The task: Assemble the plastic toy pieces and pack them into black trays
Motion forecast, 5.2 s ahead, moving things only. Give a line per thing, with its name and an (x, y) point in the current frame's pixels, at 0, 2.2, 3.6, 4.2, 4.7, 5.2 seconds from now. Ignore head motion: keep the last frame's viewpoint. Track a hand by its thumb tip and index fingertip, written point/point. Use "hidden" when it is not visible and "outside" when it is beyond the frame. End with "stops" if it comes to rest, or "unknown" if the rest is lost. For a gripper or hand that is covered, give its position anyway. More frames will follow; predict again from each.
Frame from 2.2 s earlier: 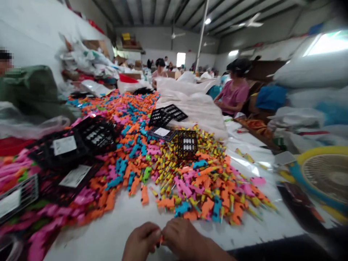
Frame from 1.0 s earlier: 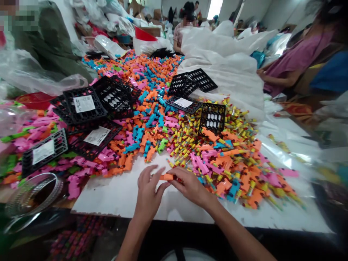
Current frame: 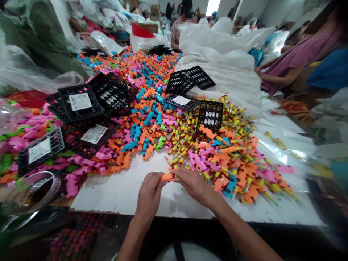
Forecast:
orange toy car pen: (167, 177) (175, 172) stops
green toy car pen: hidden (164, 171) (171, 178) (170, 185) stops
left hand: (165, 180)/(166, 176) (166, 178)/(164, 173) (171, 180)/(172, 176) (170, 184)/(171, 186) (171, 183)/(171, 189) (170, 184)/(170, 189)
right hand: (174, 180)/(169, 175) (176, 171)/(172, 168) (178, 176)/(172, 176) (172, 191)/(174, 183) (171, 188)/(174, 180) (171, 190)/(175, 183)

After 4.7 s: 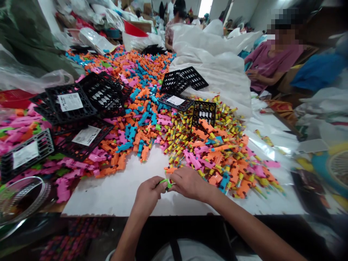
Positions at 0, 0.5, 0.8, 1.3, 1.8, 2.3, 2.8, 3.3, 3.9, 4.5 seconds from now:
green toy car pen: (166, 183) (165, 184) (164, 187) (167, 184) (166, 185) (172, 177) (210, 125) stops
orange toy car pen: hidden hidden hidden hidden hidden hidden hidden (134, 151) (161, 172) (162, 174)
left hand: (168, 183)/(167, 189) (166, 184)/(167, 188) (166, 185)/(166, 190) (167, 186)/(169, 189) (167, 186)/(169, 188) (162, 174)/(164, 169) (171, 173)/(171, 170) (147, 155)/(145, 152) (158, 174)/(160, 172) (161, 177)/(163, 175)
right hand: (168, 188)/(170, 180) (167, 189)/(171, 182) (168, 191)/(172, 185) (166, 197)/(173, 183) (166, 197)/(174, 185) (182, 177)/(186, 176) (174, 161)/(168, 158) (167, 160)/(165, 161) (168, 171)/(164, 167) (170, 173)/(164, 170)

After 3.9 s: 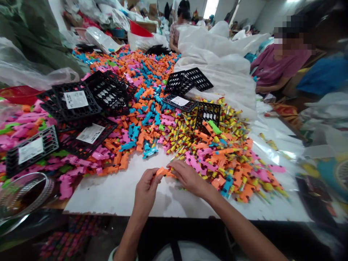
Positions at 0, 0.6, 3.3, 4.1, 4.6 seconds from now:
blue toy car pen: (150, 152) (150, 152) (157, 173) (168, 182) (172, 190)
left hand: (161, 174)/(162, 172) (164, 177)/(166, 176) (162, 178)/(161, 175) (168, 184)/(170, 181) (174, 187)/(174, 193)
right hand: (172, 172)/(167, 168) (173, 174)/(166, 171) (172, 172)/(167, 172) (179, 179)/(170, 181) (174, 195)/(178, 193)

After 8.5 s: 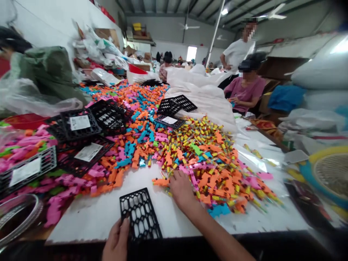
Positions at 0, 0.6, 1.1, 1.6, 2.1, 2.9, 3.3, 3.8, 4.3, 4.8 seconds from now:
orange toy car pen: (161, 182) (154, 175) (133, 194) (129, 195) stops
black plastic grid tray: (140, 215) (154, 216) stops
orange toy car pen: hidden hidden hidden hidden (141, 184) (135, 191) stops
orange toy car pen: hidden hidden hidden hidden hidden (166, 160) (145, 179) (140, 190) stops
left hand: (127, 219)/(127, 216) (135, 226)/(127, 212) (137, 217)/(133, 204) (137, 215)/(132, 203) stops
right hand: (172, 182)/(170, 181) (158, 185)/(161, 182) (130, 205)/(134, 203) (167, 167)/(171, 166) (137, 197)/(139, 195) (174, 168)/(176, 170) (142, 193)/(144, 190) (148, 190)/(147, 189) (158, 184)/(155, 184) (159, 177)/(160, 177)

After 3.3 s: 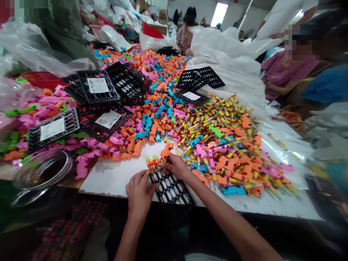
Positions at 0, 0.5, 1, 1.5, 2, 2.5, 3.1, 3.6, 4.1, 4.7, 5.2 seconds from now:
orange toy car pen: (166, 152) (161, 160) stops
blue toy car pen: hidden hidden (166, 148) (165, 146) (171, 150) (166, 155) stops
pink toy car pen: hidden hidden hidden hidden hidden hidden (177, 150) (171, 153) stops
pink toy car pen: hidden hidden hidden hidden hidden hidden hidden hidden (186, 141) (178, 147) (175, 149)
right hand: (159, 164)/(161, 161) (165, 163)/(164, 161) (173, 159)/(170, 158) (175, 152)/(175, 152) (163, 165)/(166, 162) (181, 157)/(183, 154) (172, 159)/(176, 159) (176, 160)/(177, 158) (180, 155)/(182, 153) (171, 160)/(172, 158) (192, 155)/(186, 158)

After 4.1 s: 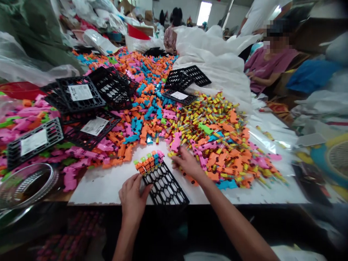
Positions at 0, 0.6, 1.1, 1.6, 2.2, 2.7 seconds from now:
pink toy car pen: (176, 142) (168, 149) (165, 151) (165, 151) (165, 151) (163, 147)
orange toy car pen: (190, 178) (190, 178) (190, 178) (190, 178) (181, 168) (174, 161)
right hand: (171, 157)/(173, 154) (163, 162)/(164, 160) (183, 155)/(177, 159) (191, 162)/(188, 162) (177, 170)/(177, 170) (177, 168)/(176, 166)

